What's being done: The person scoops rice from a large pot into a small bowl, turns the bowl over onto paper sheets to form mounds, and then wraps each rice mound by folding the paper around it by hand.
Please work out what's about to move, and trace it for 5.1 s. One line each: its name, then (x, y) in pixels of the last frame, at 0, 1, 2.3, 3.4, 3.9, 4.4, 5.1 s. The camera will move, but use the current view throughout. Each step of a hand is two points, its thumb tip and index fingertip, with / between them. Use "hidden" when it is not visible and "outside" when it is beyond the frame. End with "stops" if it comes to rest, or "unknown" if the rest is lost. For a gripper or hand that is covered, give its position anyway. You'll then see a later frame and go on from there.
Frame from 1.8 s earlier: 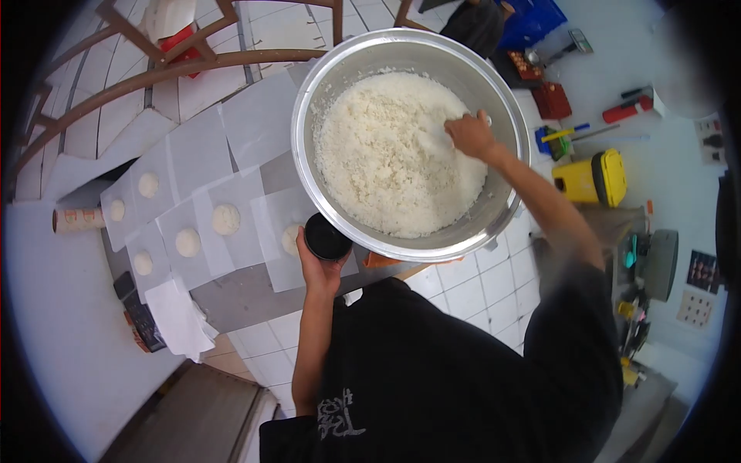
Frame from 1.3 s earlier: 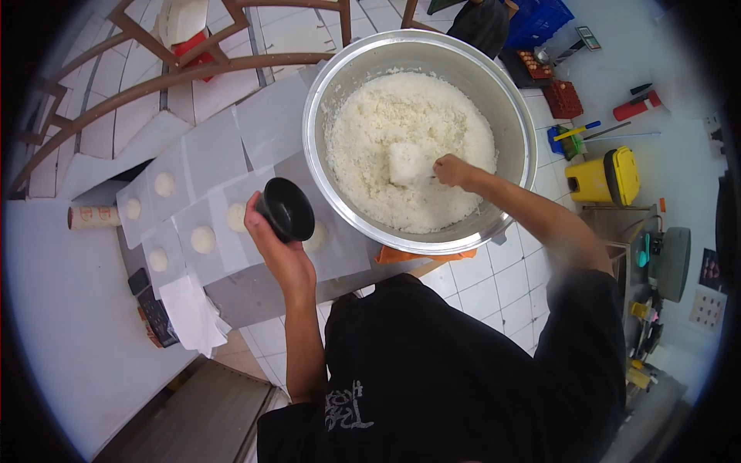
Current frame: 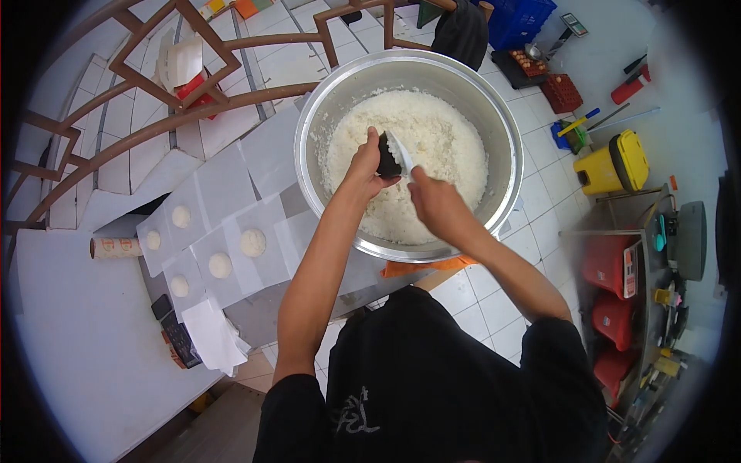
small black bowl: (388, 156) (383, 163) (387, 145) (394, 152) (387, 156) (384, 157) (278, 244)
white plastic rice paddle: (403, 153) (403, 167) (407, 147) (410, 156) (428, 137) (425, 154) (347, 237)
round rice mound: hidden hidden (391, 145) (398, 152) (388, 155) (387, 157) (279, 243)
left hand: (372, 125)/(391, 139) (376, 139)/(391, 143) (369, 118)/(389, 119) (377, 126)/(385, 126) (364, 135)/(390, 129) (356, 136)/(371, 126) (249, 237)/(268, 212)
right hand: (415, 182)/(423, 178) (419, 201)/(424, 193) (416, 187)/(421, 181) (419, 193)/(423, 181) (444, 174)/(443, 157) (432, 188)/(432, 172) (385, 250)/(379, 265)

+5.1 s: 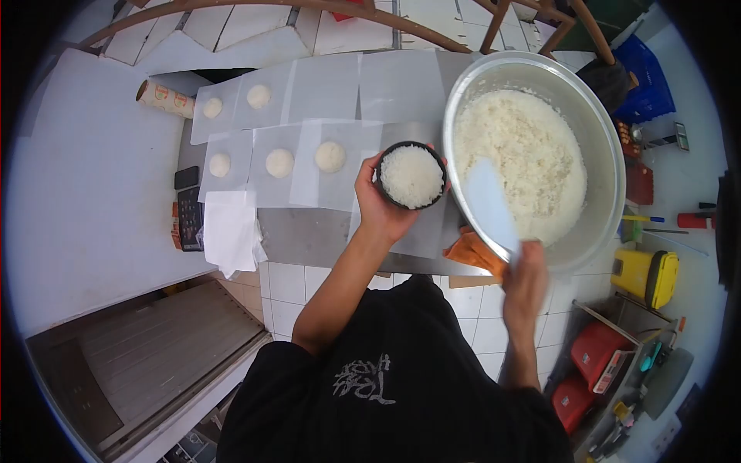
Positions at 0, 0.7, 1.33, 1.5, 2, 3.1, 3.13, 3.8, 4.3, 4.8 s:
small black bowl: (411, 176) (289, 133) (323, 86) (326, 87) (288, 54) (436, 205) (437, 205) (412, 198) (505, 124) (531, 129)
white plastic rice paddle: (494, 211) (290, 138) (358, 210) (359, 222) (396, 277) (544, 156) (544, 157) (530, 165) (528, 146) (562, 152)
round rice mound: (411, 176) (291, 132) (306, 106) (310, 100) (319, 85) stops
left hand: (380, 151)/(418, 138) (276, 117)/(294, 115) (323, 101)/(335, 76) (321, 98)/(338, 76) (278, 55)/(302, 37) (422, 177)/(441, 184) (422, 177)/(440, 184) (392, 183)/(415, 178) (518, 99)/(496, 87) (526, 97)/(538, 108)
right hand: (530, 244)/(507, 254) (300, 151)/(297, 175) (359, 235)/(340, 250) (361, 247)/(341, 262) (377, 302)/(373, 292) (556, 153)/(555, 158) (555, 154)/(553, 160) (537, 163)/(535, 168) (542, 157)/(536, 166) (561, 194)/(564, 185)

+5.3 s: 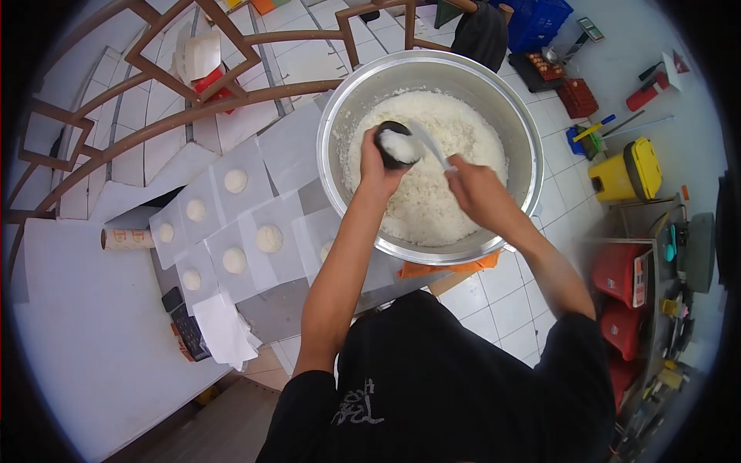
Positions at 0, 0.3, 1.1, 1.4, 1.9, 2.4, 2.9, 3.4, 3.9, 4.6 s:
small black bowl: (394, 145) (406, 140) (348, 128) (345, 124) (312, 151) (287, 277) (290, 242) (410, 138) (406, 151) (403, 161)
white plastic rice paddle: (431, 146) (411, 148) (417, 121) (399, 157) (424, 141) (378, 162) (385, 162) (423, 140) (473, 142) (424, 161)
left hand: (377, 124)/(396, 125) (382, 123)/(397, 122) (317, 123)/(344, 106) (313, 127)/(335, 105) (282, 149)/(301, 120) (265, 281)/(277, 256) (258, 247)/(272, 220) (392, 114)/(399, 119) (393, 122)/(413, 123) (389, 128)/(411, 140)
right hand: (445, 177)/(448, 170) (420, 195)/(422, 181) (441, 125)/(445, 123) (435, 166)/(439, 182) (444, 141)/(450, 143) (382, 164)/(385, 162) (398, 155)/(407, 165) (435, 182)/(436, 161) (485, 172)/(480, 167) (454, 188)/(448, 172)

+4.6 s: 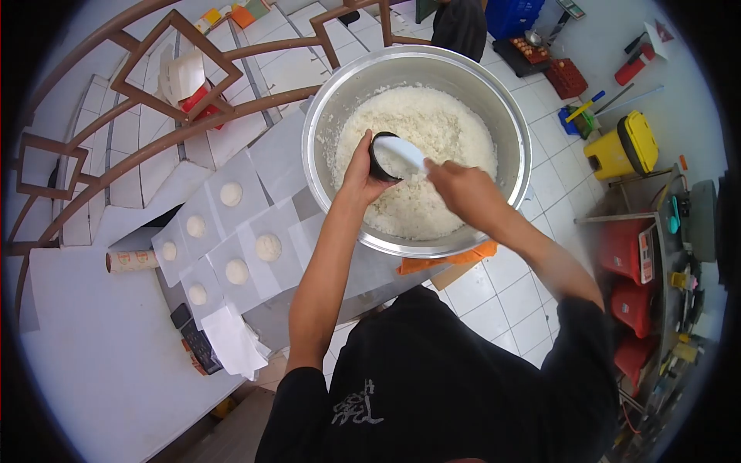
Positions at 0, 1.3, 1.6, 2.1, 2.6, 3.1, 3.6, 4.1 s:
small black bowl: (387, 157) (394, 149) (392, 160) (382, 154) (340, 168) (292, 257) (308, 258) (305, 252)
white plastic rice paddle: (405, 155) (408, 149) (419, 156) (427, 142) (435, 135) (392, 164) (358, 173) (367, 185)
left hand: (369, 127)/(393, 136) (375, 125)/(387, 118) (374, 132)/(388, 134) (361, 135)/(386, 130) (307, 158)/(343, 136) (262, 262)/(276, 240) (267, 266)/(289, 241) (262, 258)/(286, 232)
right hand: (438, 179)/(430, 164) (420, 185)/(421, 167) (435, 181)/(436, 173) (443, 169)/(444, 170) (468, 154)/(462, 153) (403, 159)/(412, 161) (369, 169)/(379, 168) (376, 175)/(383, 179)

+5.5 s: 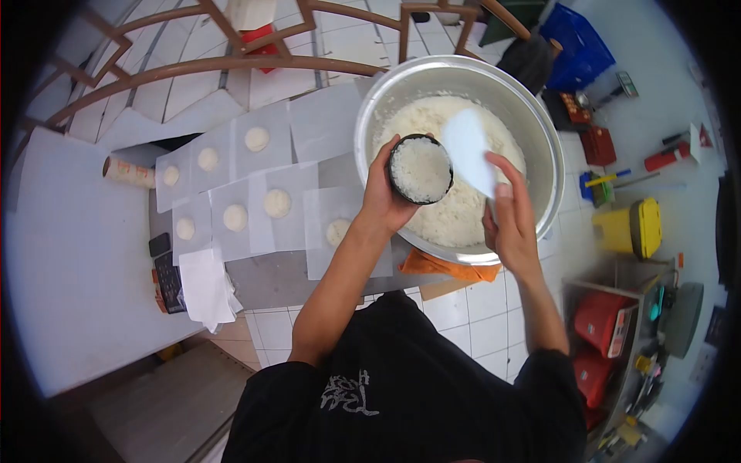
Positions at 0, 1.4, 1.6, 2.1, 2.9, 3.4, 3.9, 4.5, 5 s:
small black bowl: (419, 169) (323, 115) stops
white plastic rice paddle: (471, 156) (480, 160) (490, 176) (447, 185) (456, 191) stops
white wrapping paper sheet: (338, 233) (338, 233) (338, 233) (338, 233) (345, 226) (329, 266) (327, 259) (332, 259) (333, 257)
round rice mound: (339, 233) (339, 233) (339, 233) (339, 233) (339, 233) (326, 273) (322, 272) (326, 270) (327, 269)
left hand: (394, 134)/(426, 133) (335, 114)/(332, 104) (340, 117)/(337, 101) (287, 266)/(282, 269) (313, 261)/(310, 251) (300, 307)/(300, 304) (286, 279)/(282, 272) (326, 308)/(329, 289) (326, 310)/(329, 292)
right hand: (492, 187)/(478, 164) (427, 176)/(457, 166) (472, 183)/(487, 173) (442, 170)/(447, 160) (366, 266)/(364, 257) (359, 303)/(360, 298) (350, 265)/(355, 265) (330, 243)/(325, 223) (340, 242)/(333, 218)

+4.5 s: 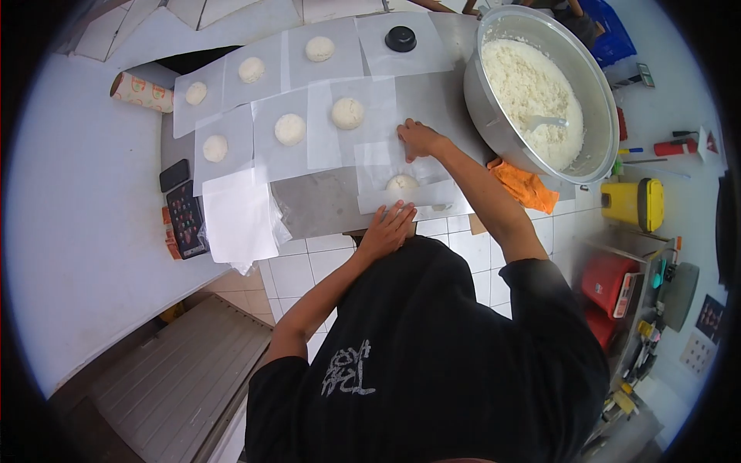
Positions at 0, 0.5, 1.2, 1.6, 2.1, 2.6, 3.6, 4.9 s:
white wrapping paper sheet: (403, 179) (404, 178) (399, 188) (405, 188) (407, 187) (408, 189) (404, 195) (414, 197)
round rice mound: (402, 189) (402, 188) (403, 194) (406, 189) (404, 191) (404, 190) (404, 195) (415, 197)
left hand: (405, 230)/(413, 207) (404, 232)/(415, 209) (402, 227)/(410, 214) (375, 183)/(380, 166) (398, 208)/(403, 197) (393, 214)/(399, 195) (386, 198)/(384, 196) (419, 185)/(423, 186)
right hand: (410, 159)/(404, 138) (419, 159)/(411, 135) (406, 203)/(404, 196) (409, 205)/(403, 191) (409, 215)/(404, 197) (458, 174)/(465, 165) (425, 193)/(424, 185) (424, 192)/(429, 191)

